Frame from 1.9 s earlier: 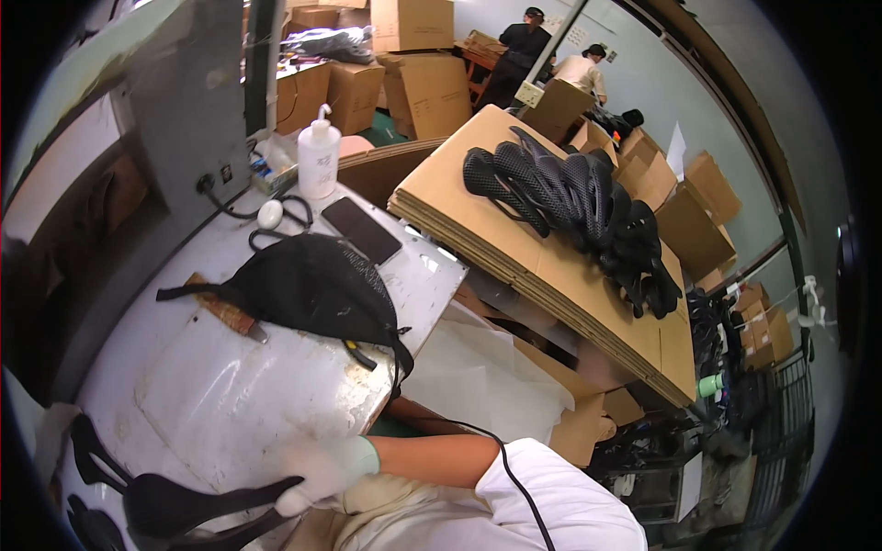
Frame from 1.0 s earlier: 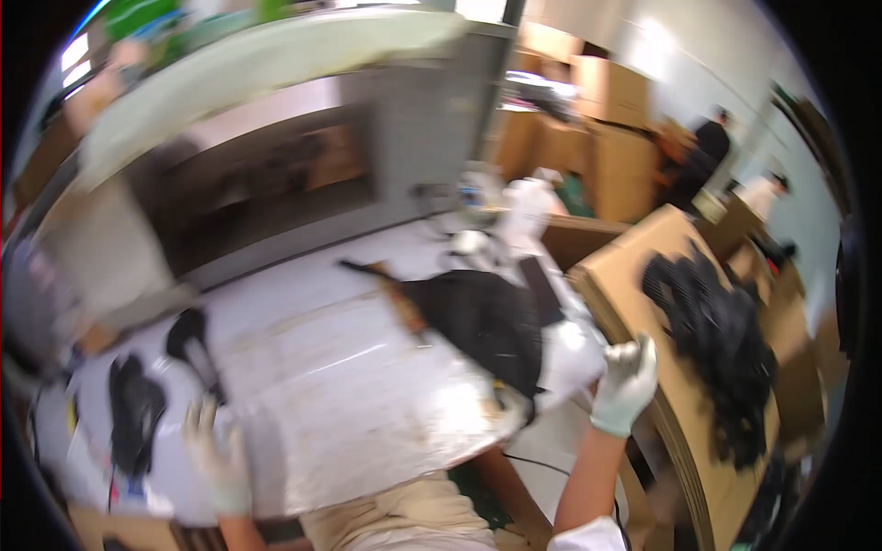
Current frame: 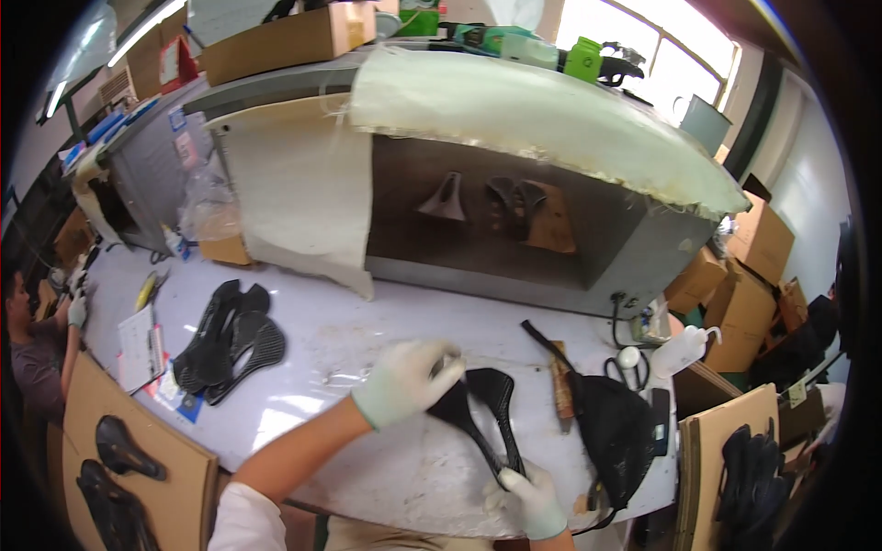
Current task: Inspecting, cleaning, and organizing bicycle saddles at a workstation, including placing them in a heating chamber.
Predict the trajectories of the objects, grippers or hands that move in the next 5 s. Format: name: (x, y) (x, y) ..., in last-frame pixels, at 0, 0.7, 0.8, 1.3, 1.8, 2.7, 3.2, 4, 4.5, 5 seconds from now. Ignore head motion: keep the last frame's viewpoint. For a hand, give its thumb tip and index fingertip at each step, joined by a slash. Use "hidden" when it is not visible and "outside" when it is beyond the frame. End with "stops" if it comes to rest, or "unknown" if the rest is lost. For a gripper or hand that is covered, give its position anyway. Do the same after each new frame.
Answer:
black honeycomb saddle pad: (482, 413) (590, 409) (598, 343) (521, 209) stops
black honeycomb saddle pad: (514, 204) (512, 257) (449, 362) (395, 431) (395, 431) (395, 431) (395, 431) (390, 425) (426, 517) (444, 492)
black saddle shell with rails: (444, 200) (444, 200) (444, 200) (444, 200) (434, 212) (493, 409) (560, 457) (488, 493) (443, 501) (443, 507)
black saddle shell with rails: (127, 449) (127, 449) (127, 449) (127, 449) (127, 449) (119, 441) (469, 318) (440, 211) stops
left hand: (465, 367)/(458, 353) (492, 314)/(481, 267) (425, 433)/(409, 386) (353, 483)/(328, 457) (349, 486)/(325, 461) (166, 453)/(177, 444) (426, 365)/(440, 375) (362, 437)/(383, 430) (368, 491)/(388, 481) (420, 510)/(427, 462)
right hand: (509, 469)/(497, 471) (651, 446)/(630, 436) (666, 399)/(638, 391) (550, 236)/(534, 234) (438, 234)/(428, 235) (523, 441)/(505, 425) (562, 500)/(564, 476) outside/(464, 529) outside (466, 513)/(473, 471)

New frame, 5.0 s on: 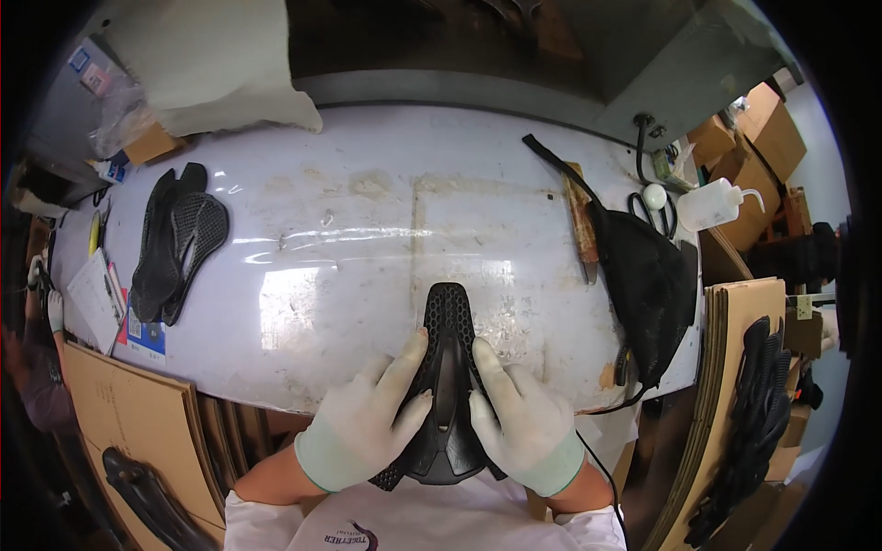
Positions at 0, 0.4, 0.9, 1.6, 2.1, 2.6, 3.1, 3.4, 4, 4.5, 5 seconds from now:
black honeycomb saddle pad: (446, 372) (447, 365) (446, 381) (446, 382) (451, 406) (459, 414) (458, 415) (465, 415) (457, 412) (433, 413) (429, 414)
black saddle shell with rails: (446, 406) (447, 394) (446, 398) (445, 408) (442, 425) stops
left hand: (420, 401)/(419, 334) (428, 389)/(425, 326) (426, 407)/(424, 347) (431, 400)/(426, 342) (434, 369)/(444, 318) (439, 362)/(450, 315) (437, 359)/(449, 314) (438, 362)/(446, 318) (442, 370)/(451, 318) (391, 500)/(409, 432) (399, 494)/(412, 442)
right hand: (478, 399)/(482, 341) (472, 389)/(477, 335) (471, 412)/(475, 357) (459, 411)/(470, 355) (466, 428)/(467, 375) (482, 491)/(476, 435) (484, 500)/(471, 453) (465, 506)/(460, 457) (479, 464)/(464, 448) stops

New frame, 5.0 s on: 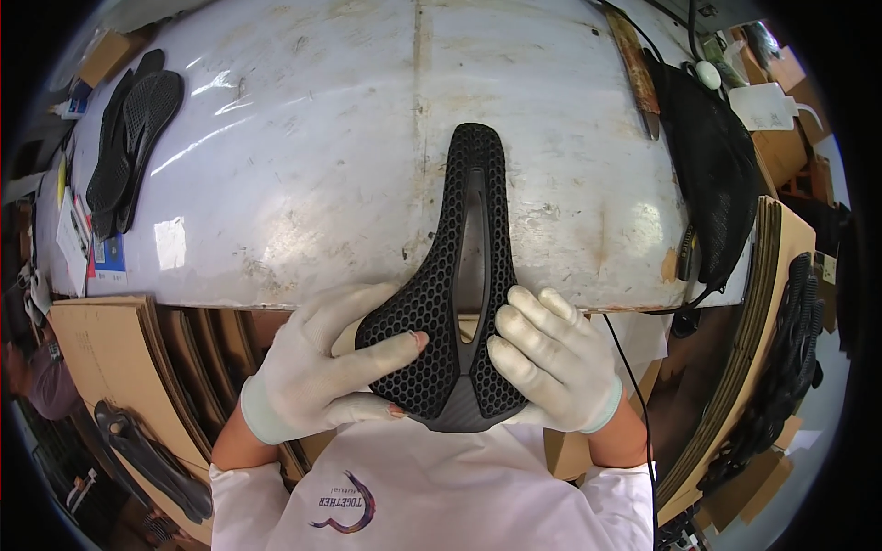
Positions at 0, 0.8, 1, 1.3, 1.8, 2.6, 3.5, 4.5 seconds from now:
black honeycomb saddle pad: (445, 300) (444, 296) (445, 291) (445, 292) (443, 290) (434, 308) (453, 391) (446, 417)
black saddle shell with rails: (467, 320) (464, 317) (462, 316) (459, 314) (455, 314) (450, 332) (452, 422) hidden
left hand: (403, 423)/(421, 342) (406, 418)/(420, 347) (409, 418)/(423, 351) (412, 418)/(420, 353) (408, 437)/(413, 361) (438, 241)/(431, 197) (452, 393)/(437, 314) (434, 437)/(444, 388)
right hand: (510, 371)/(494, 344) (507, 369)/(492, 346) (507, 369)/(487, 345) (509, 375)/(488, 348) (505, 378)/(484, 352) (493, 382)/(473, 366) (526, 492)/(508, 425) (449, 456)/(471, 385)

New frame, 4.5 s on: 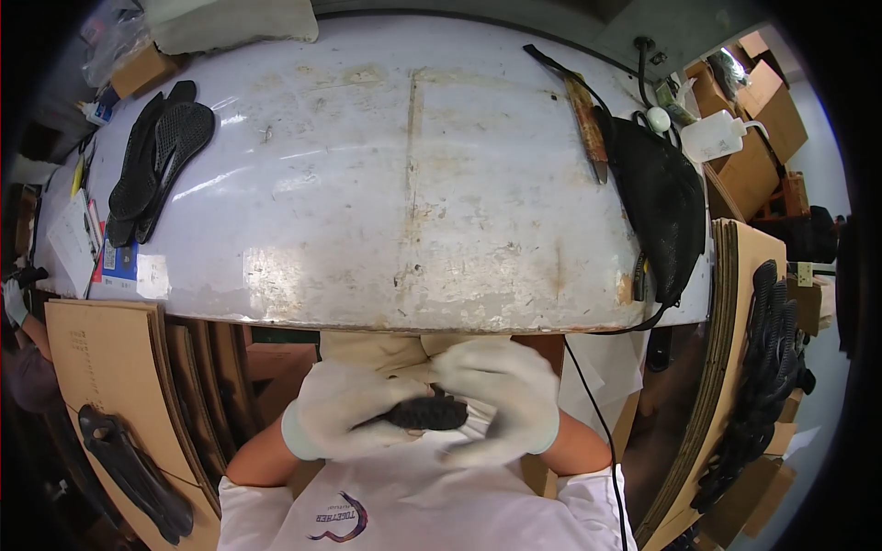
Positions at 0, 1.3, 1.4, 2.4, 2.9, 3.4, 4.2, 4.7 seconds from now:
black honeycomb saddle pad: (427, 413) (424, 436) (425, 437) (365, 397) (377, 417) (363, 439) (379, 425) (376, 428)
black saddle shell with rails: hidden (372, 380) (373, 381) (409, 375) (385, 389) (372, 395) (382, 386) (384, 388)
left hand: (417, 437)/(425, 390) (391, 424)/(413, 392) (393, 422)/(412, 391) (266, 407)/(311, 375) (299, 405)/(337, 389) (303, 458)/(329, 411) (333, 445)/(338, 402) (292, 433)/(316, 402)
right hand: (431, 448)/(448, 377) (408, 443)/(452, 423) (408, 440)/(451, 423) (513, 416)/(505, 394) (495, 453)/(507, 407) (440, 444)/(464, 405) (428, 433)/(449, 387) (433, 440)/(448, 391)

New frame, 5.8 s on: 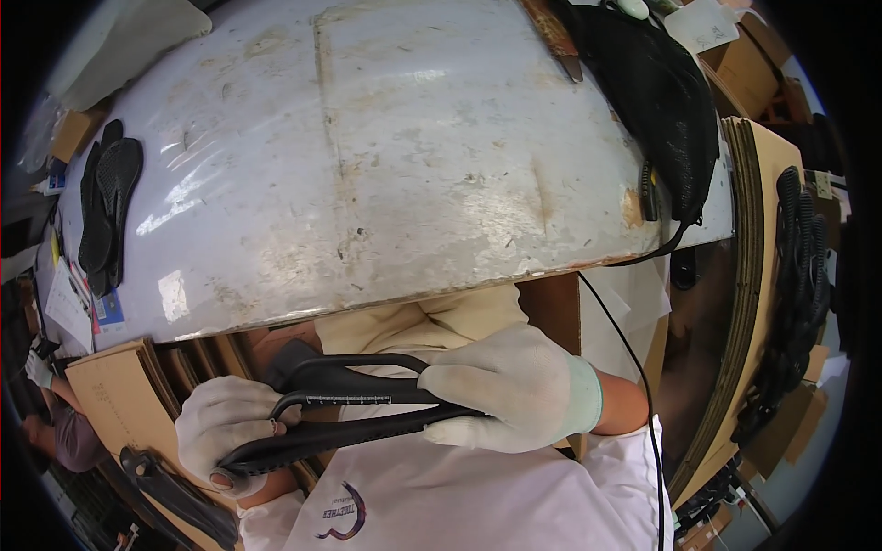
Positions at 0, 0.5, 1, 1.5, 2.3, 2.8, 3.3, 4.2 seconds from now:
black honeycomb saddle pad: (345, 441) (350, 420) (356, 379) (369, 399) (354, 393) (348, 399) (339, 410) (368, 360)
black saddle shell with rails: (351, 388) (345, 385) (355, 347) (364, 354) (358, 363) (353, 363) (341, 363) (373, 298)
left hand: (227, 495)/(273, 428) (186, 442)/(257, 402) (186, 442)/(252, 388) (242, 504)/(269, 422) (207, 443)/(265, 389) (205, 450)/(267, 393) (274, 460)/(292, 390) (331, 377)/(334, 344)
right hand: (432, 437)/(427, 383) (438, 433)/(410, 367) (422, 380)/(466, 236) (430, 372)/(472, 254) (424, 390)/(435, 326) (420, 403)/(425, 328) (396, 423)/(408, 320) (411, 372)/(501, 331)

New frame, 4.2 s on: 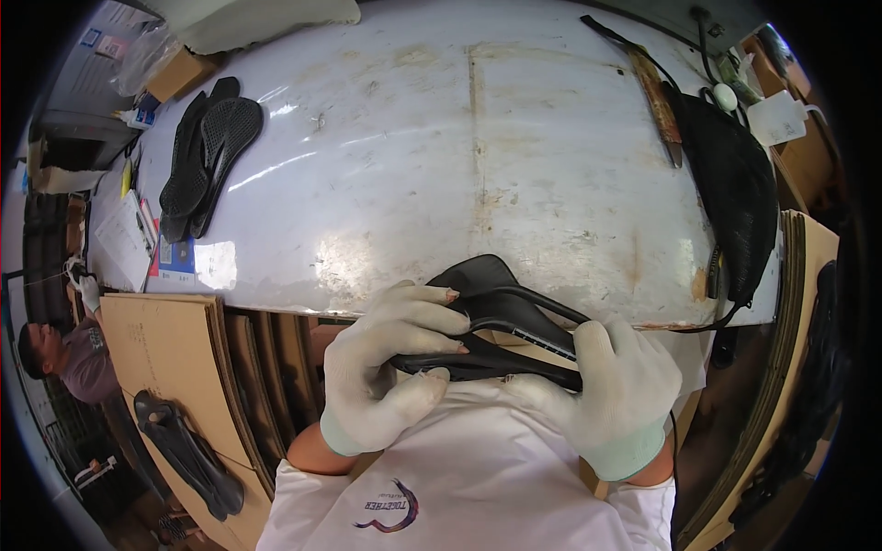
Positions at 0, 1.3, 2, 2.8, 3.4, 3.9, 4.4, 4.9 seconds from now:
black honeycomb saddle pad: (475, 371) (465, 346) (460, 337) (491, 334) (508, 259) (465, 260) (443, 246) (508, 389)
black saddle shell with rails: (493, 317) (487, 300) (483, 297) (498, 304) (473, 251) (472, 326) (485, 231) (489, 320)
left hand: (437, 379)/(452, 350) (469, 368)/(438, 310) (476, 344)/(428, 307) (472, 393)/(445, 258) (497, 403)/(489, 275) (486, 406)/(470, 252) (468, 368)/(449, 251) (459, 438)/(487, 397)
right hand: (505, 389)/(591, 366) (496, 370)/(580, 328) (485, 357)/(571, 335) (523, 360)/(592, 321) (523, 354)/(500, 298) (581, 322)/(487, 296) (506, 389)/(479, 310) (558, 421)/(563, 349)

